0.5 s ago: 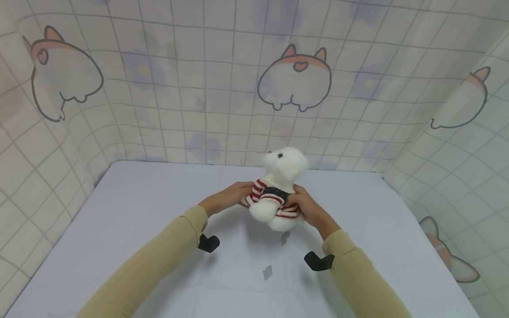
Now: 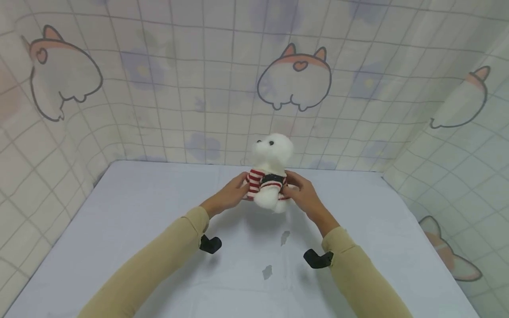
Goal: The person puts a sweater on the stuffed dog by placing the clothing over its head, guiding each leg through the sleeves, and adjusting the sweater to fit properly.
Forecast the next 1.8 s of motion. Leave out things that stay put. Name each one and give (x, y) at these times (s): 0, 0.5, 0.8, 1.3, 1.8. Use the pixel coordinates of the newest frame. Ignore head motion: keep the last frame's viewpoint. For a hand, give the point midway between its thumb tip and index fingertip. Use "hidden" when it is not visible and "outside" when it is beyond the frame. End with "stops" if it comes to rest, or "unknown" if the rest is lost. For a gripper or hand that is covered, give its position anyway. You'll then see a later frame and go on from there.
right hand: (279, 179) (273, 180) (271, 185) stops

